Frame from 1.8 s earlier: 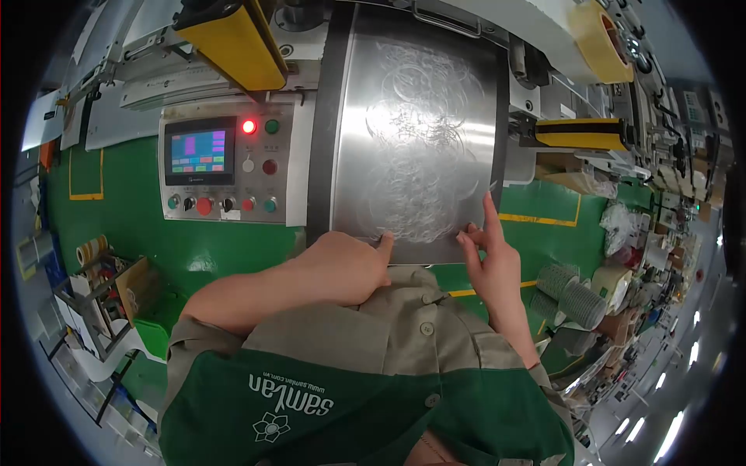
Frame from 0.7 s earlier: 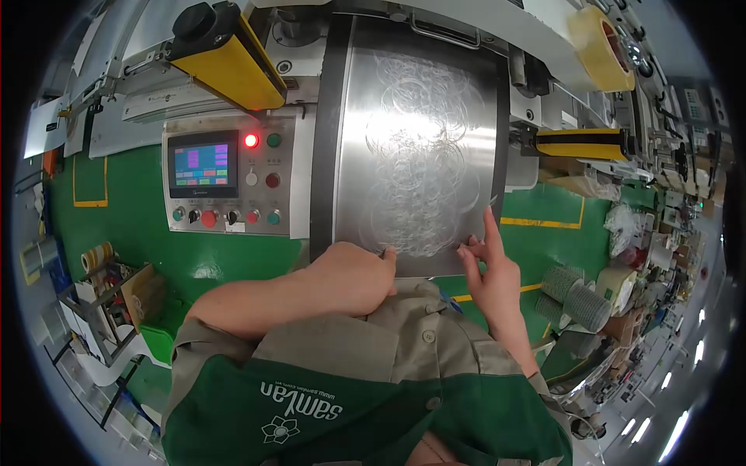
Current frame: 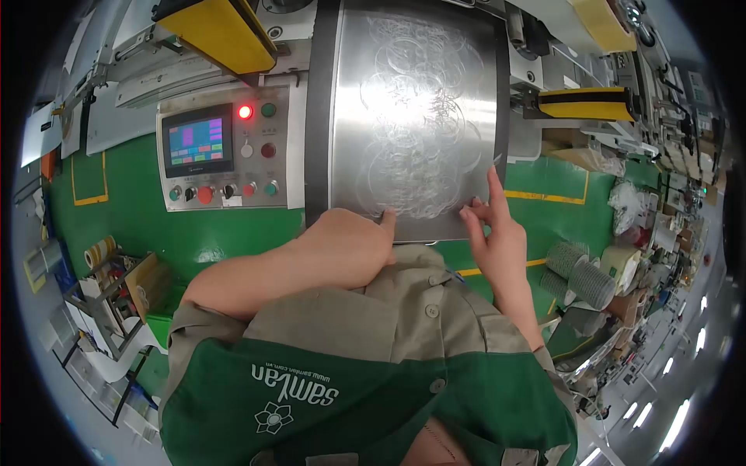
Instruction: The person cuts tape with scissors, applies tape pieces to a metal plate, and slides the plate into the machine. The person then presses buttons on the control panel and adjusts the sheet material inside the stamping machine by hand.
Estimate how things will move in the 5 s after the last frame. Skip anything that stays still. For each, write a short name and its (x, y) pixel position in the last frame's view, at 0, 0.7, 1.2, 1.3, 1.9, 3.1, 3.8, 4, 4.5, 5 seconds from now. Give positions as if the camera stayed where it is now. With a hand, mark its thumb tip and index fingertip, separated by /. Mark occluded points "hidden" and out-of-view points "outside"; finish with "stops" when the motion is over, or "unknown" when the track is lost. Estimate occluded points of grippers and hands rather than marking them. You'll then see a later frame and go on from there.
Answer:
small clear tape piece: (497, 161) (494, 159) (497, 158) (496, 159) (495, 156) (479, 159) (424, 104) (414, 104) (407, 98) (406, 96)
left hand: (382, 261)/(384, 216) (387, 259)/(392, 219) (377, 237)/(381, 191) (388, 251)/(402, 206) (394, 250)/(391, 183) (400, 237)/(394, 180) (394, 234)/(392, 179) (397, 234)/(393, 179) (388, 152)/(394, 122) (399, 143)/(401, 105)
right hand: (469, 214)/(494, 170) (467, 211)/(493, 167) (467, 211)/(493, 168) (466, 212)/(494, 168) (465, 210)/(494, 165) (479, 183)/(487, 157) (428, 103)/(431, 108) (418, 102)/(423, 105) (412, 96)/(420, 102) (417, 96)/(424, 97)

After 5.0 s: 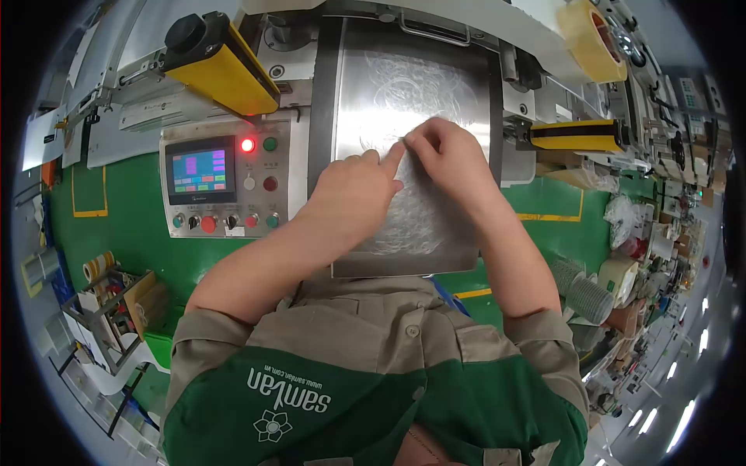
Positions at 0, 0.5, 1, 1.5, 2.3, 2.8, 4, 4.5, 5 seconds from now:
gold-handled scissors: hidden (489, 226) (479, 206) (544, 231) (552, 105) (545, 101) (540, 239) (503, 272) (501, 270)
small clear tape piece: hidden hidden hidden hidden hidden (566, 46) (501, 191) (507, 231) (506, 229)
left hand: (396, 186)/(398, 148) (414, 186)/(405, 134) (427, 202)/(404, 133) (563, 54)/(539, 35) (569, 45)/(551, 37) (572, 49)/(551, 39) (492, 204)/(487, 190) (506, 229)/(496, 218) (505, 226)/(495, 217)
right hand: (413, 139)/(420, 138) (501, 219)/(506, 214) (469, 227)/(484, 216) (526, 253)/(544, 246) (566, 126)/(506, 113) (542, 117)/(505, 122) (520, 256)/(510, 246) (504, 311)/(476, 283) (497, 296)/(480, 287)

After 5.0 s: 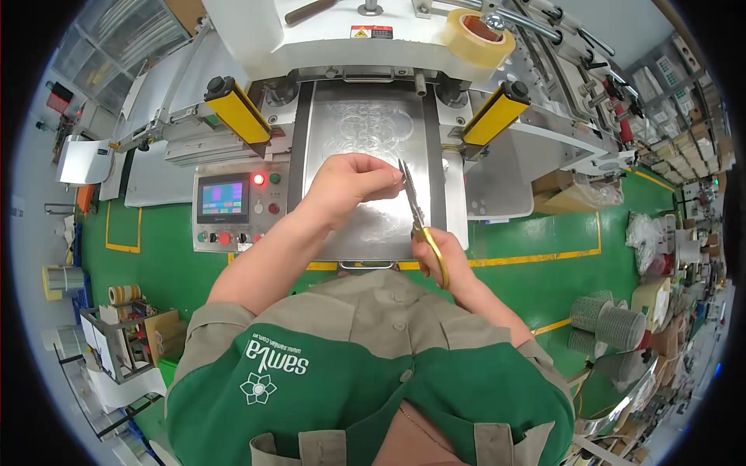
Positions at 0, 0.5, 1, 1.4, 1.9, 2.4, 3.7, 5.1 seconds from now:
gold-handled scissors: (420, 224) (426, 229) (466, 236) (462, 238) hidden hidden hidden hidden
small clear tape piece: (403, 179) (414, 181) (333, 154) (323, 200) (355, 206) (366, 193) (408, 141) (417, 132)
small clear tape piece: hidden (399, 151) (308, 141) (301, 178) (335, 186) (342, 171) hidden hidden
left hand: (395, 172)/(395, 174) (407, 179)/(396, 153) (315, 157)/(310, 144) (298, 200)/(298, 184) (329, 226)/(333, 188) (336, 211)/(341, 173) (356, 199)/(348, 159) (357, 200)/(347, 158)
right hand: (415, 242)/(417, 254) (408, 256)/(439, 249) (452, 245)/(472, 250) (459, 238)/(461, 229) (372, 221)/(372, 209) (375, 202)/(378, 200) (416, 141)/(418, 142) (420, 129)/(423, 132)

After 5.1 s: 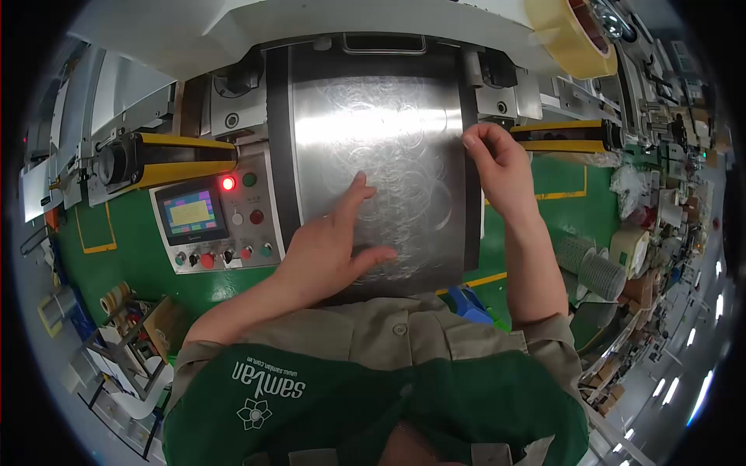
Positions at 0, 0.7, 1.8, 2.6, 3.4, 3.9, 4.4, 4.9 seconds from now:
small clear tape piece: (459, 139) (408, 129) (422, 112) (414, 113) (402, 120) hidden hidden hidden
small clear tape piece: hidden hidden hidden hidden hidden (351, 189) (373, 221) (373, 210)
left hand: (389, 258)/(365, 192) (389, 255)/(364, 191) (390, 255)/(364, 191) (393, 254)/(364, 191) (395, 251)/(362, 188) (372, 233)/(347, 194) (365, 259)/(365, 224) (365, 254)/(365, 214)
right hand: (466, 138)/(466, 138) (416, 128)/(418, 128) (425, 110)/(425, 117) (418, 113)/(420, 117) (408, 122)/(418, 125) (409, 128)/(420, 117) (384, 219)/(384, 203) (385, 218)/(387, 213)

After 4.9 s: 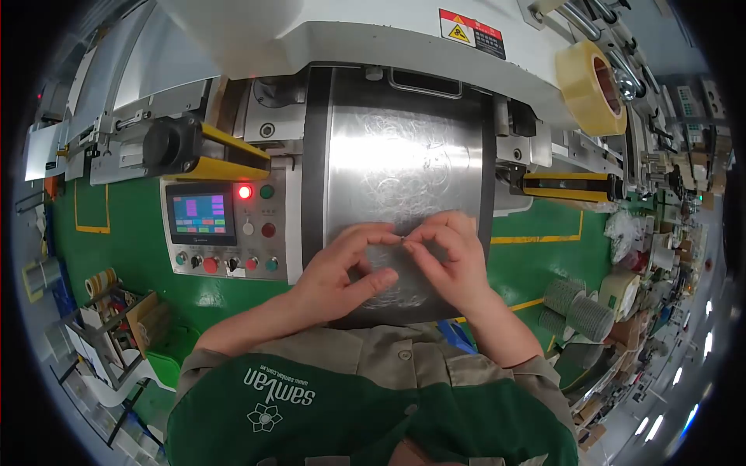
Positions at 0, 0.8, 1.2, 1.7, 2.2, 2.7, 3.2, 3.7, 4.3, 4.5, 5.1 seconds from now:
small clear tape piece: (402, 239) (407, 236) (408, 239) (411, 245) (462, 194) (461, 193) (448, 150) (439, 122) (440, 121) stops
left hand: (391, 279)/(394, 241) (398, 273)/(400, 235) (399, 279)/(400, 238) (400, 292)/(404, 241) (394, 297)/(388, 235) (399, 307)/(399, 255) (388, 283)/(381, 228) (402, 234)/(400, 183) (422, 169)/(416, 124) (434, 171)/(417, 115) (448, 174)/(430, 120)
right hand: (411, 247)/(415, 243) (415, 247)/(419, 236) (418, 246)/(422, 238) (424, 255)/(426, 249) (471, 198)/(470, 196) (469, 198)/(470, 196) (458, 152)/(456, 152) (447, 124)/(448, 123) (448, 119)/(449, 118) stops

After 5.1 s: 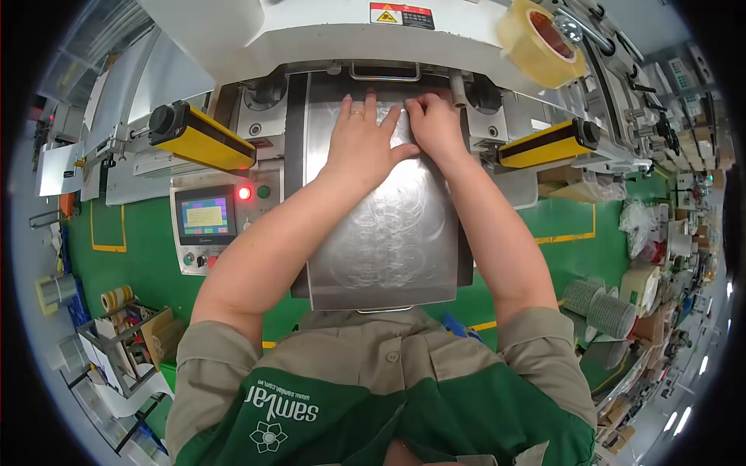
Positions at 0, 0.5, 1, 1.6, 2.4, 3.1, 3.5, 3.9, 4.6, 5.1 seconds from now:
gold-handled scissors: hidden hidden hidden (464, 243) (488, 166) (487, 110) (492, 179) (463, 266) (459, 271) (560, 283)
small clear tape piece: hidden hidden hidden hidden hidden (501, 66) (461, 147) (436, 230) (437, 248) (515, 267)
left hand: (416, 151)/(394, 104) (414, 154)/(383, 96) (420, 145)/(396, 101) (490, 132)/(457, 94) (502, 61)/(491, 67) (495, 57)/(488, 64) (458, 137)/(448, 135) (431, 237)/(417, 229) (432, 242)/(428, 240) (518, 268)/(510, 256)
right hand: (410, 101)/(415, 107) (406, 104)/(412, 108) (447, 164)/(457, 138) (458, 267)/(470, 250) (486, 169)/(460, 185) (496, 118)/(455, 140) (476, 209)/(473, 204) (456, 300)/(459, 289) (447, 302)/(451, 297) (548, 288)/(531, 301)

